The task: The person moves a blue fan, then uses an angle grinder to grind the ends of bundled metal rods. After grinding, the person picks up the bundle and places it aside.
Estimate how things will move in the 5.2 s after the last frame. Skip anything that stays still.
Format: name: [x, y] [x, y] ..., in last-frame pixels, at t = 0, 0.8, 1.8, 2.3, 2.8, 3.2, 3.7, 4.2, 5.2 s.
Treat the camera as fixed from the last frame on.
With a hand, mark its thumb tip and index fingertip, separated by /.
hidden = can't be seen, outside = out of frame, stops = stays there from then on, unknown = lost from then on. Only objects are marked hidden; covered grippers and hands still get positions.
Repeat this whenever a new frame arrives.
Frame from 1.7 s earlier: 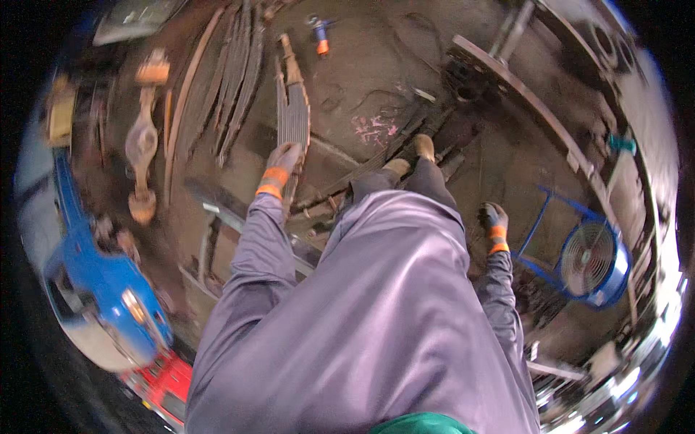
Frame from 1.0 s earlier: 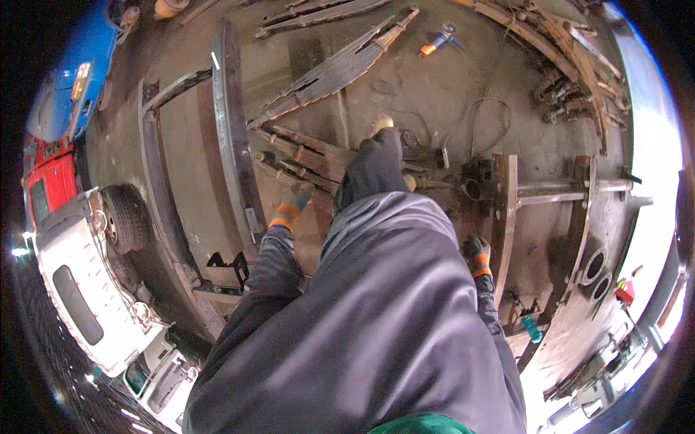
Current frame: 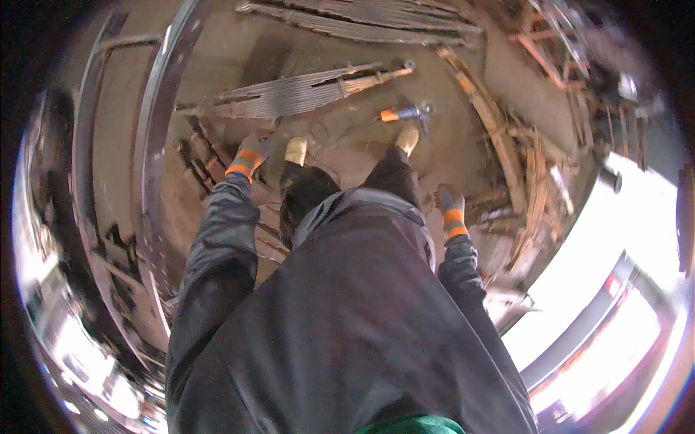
left hand: [272, 140]/[261, 137] [365, 185]/[356, 185] [423, 240]/[416, 238] [402, 243]/[401, 241] [360, 282]/[360, 277] [327, 313]/[333, 305] [276, 360]/[281, 355] [290, 404]/[298, 406] [269, 402]/[277, 410]
right hand: [441, 186]/[439, 185] [454, 122]/[454, 122] [408, 124]/[405, 116] [395, 102]/[395, 99] [252, 238]/[250, 229] [218, 242]/[214, 234] [195, 308]/[197, 302] [215, 355]/[216, 349] [243, 366]/[251, 372]

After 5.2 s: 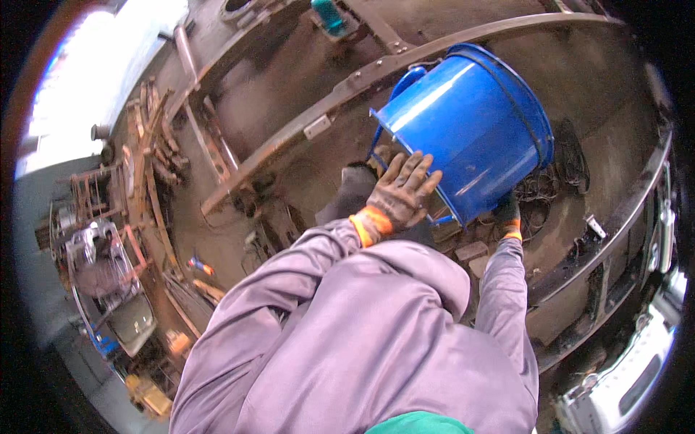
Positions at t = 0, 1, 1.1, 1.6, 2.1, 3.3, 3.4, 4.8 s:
blue drum fan on a stand: [467, 130] [453, 124] [453, 123] [460, 115] [459, 129] stops
left hand: [422, 212]/[439, 176] [406, 187]/[416, 144] [404, 183]/[414, 140] [296, 226]/[287, 225] [329, 299]/[329, 298] [314, 322]/[318, 321] [316, 322]/[320, 321] [196, 263]/[205, 268]
right hand: [498, 202]/[499, 184] [473, 194]/[476, 183] [474, 194]/[478, 183] [473, 192]/[475, 181] [482, 194]/[482, 183] [247, 139]/[252, 138] [234, 144]/[240, 143] [176, 278]/[178, 275]

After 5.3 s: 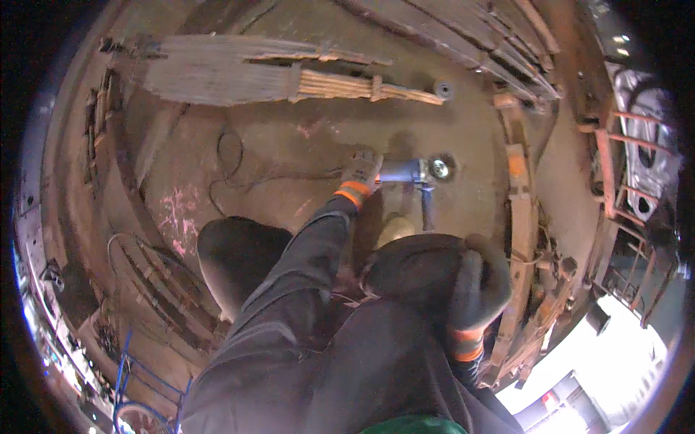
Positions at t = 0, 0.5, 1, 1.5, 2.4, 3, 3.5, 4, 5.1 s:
blue and orange angle grinder: [402, 170] [432, 140] [422, 114] [420, 79] [402, 91] [378, 96] [355, 98] [369, 96] [372, 90]
left hand: [379, 186]/[377, 157] [420, 176]/[406, 166] [417, 180]/[412, 183] [403, 194]/[386, 177] [337, 120]/[320, 99] [338, 109]/[327, 107] [321, 117]/[317, 114] [330, 113]/[326, 112] [330, 103]/[323, 99]
right hand: [471, 255]/[470, 243] [491, 251]/[497, 231] [408, 111]/[392, 109] [408, 76]/[408, 76] [389, 109]/[401, 94] [377, 118]/[389, 89] [355, 119]/[364, 90] [370, 117]/[381, 89] [374, 111]/[386, 82]

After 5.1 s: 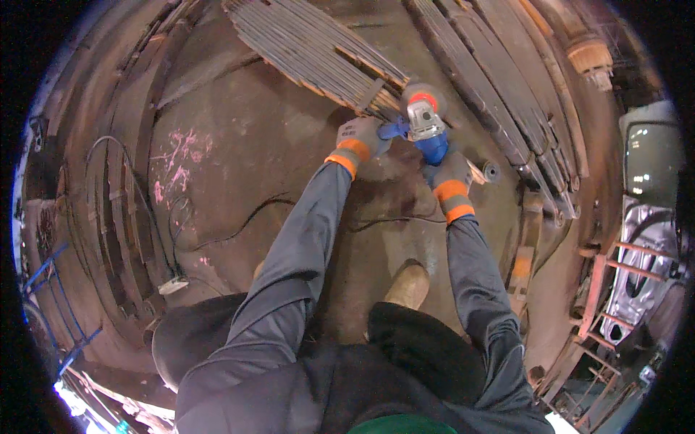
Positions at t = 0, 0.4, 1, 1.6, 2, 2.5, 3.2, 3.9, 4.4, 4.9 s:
blue and orange angle grinder: [431, 142] [413, 126] [421, 133] [438, 153] [430, 151] [415, 153] [404, 163] [406, 147] [425, 157] [418, 163]
left hand: [387, 136]/[380, 129] [373, 131]/[364, 127] [384, 141]/[372, 132] [397, 149]/[386, 139] [390, 148]/[380, 137] [376, 153]/[368, 142] [359, 155]/[352, 141] [370, 129]/[353, 122] [390, 134]/[375, 122] [381, 139]/[371, 132]
right hand: [425, 162]/[446, 141] [411, 147]/[426, 123] [413, 155]/[434, 128] [432, 174]/[449, 154] [426, 181]/[438, 163] [414, 183]/[432, 165] [395, 185]/[410, 169] [396, 171]/[405, 161] [406, 169]/[413, 158] [401, 172]/[411, 161]

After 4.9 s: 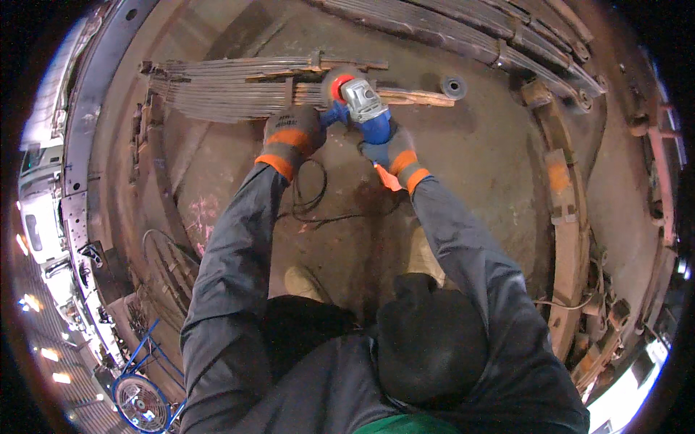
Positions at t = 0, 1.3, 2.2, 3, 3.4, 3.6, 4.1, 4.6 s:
blue and orange angle grinder: [372, 124] [370, 119] [364, 90] [331, 130] [351, 99] [363, 93] [363, 79] [352, 80]
left hand: [317, 126]/[310, 125] [316, 126]/[302, 121] [318, 127]/[309, 128] [308, 171]/[305, 163] [316, 141]/[313, 138] [318, 139]/[312, 135] [314, 121]/[306, 124] [309, 121]/[300, 120]
right hand: [361, 142]/[371, 125] [356, 142]/[366, 128] [403, 125]/[410, 115] [338, 147]/[342, 123] [366, 116]/[364, 90] [374, 110]/[372, 87] [410, 106]/[416, 98] [398, 111]/[402, 104]

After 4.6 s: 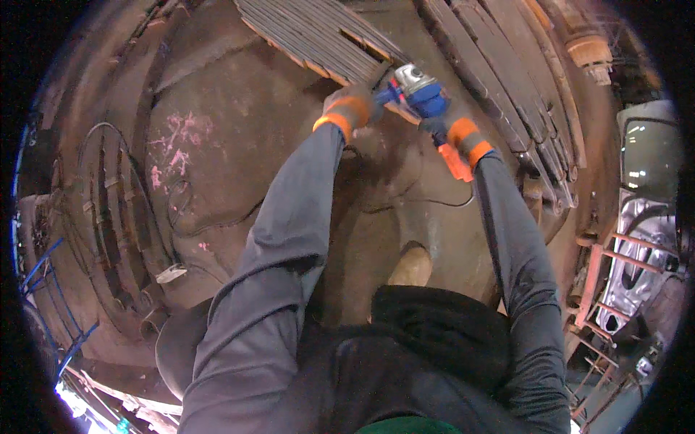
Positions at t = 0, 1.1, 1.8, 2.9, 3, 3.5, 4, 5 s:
blue and orange angle grinder: [428, 102] [527, 139] [519, 162] [435, 110] [437, 103] [429, 95] [433, 105] [508, 179]
left hand: [375, 109]/[360, 102] [319, 207]/[321, 196] [334, 193]/[340, 182] [387, 107]/[376, 91] [389, 100]/[378, 83] [377, 92]/[364, 80] [383, 93]/[374, 83] [420, 139]/[412, 123]
right hand: [439, 147]/[443, 142] [512, 132]/[513, 129] [500, 160]/[504, 159] [429, 116]/[424, 109] [426, 114]/[425, 104] [420, 116]/[423, 95] [418, 118]/[423, 103] [487, 187]/[504, 179]

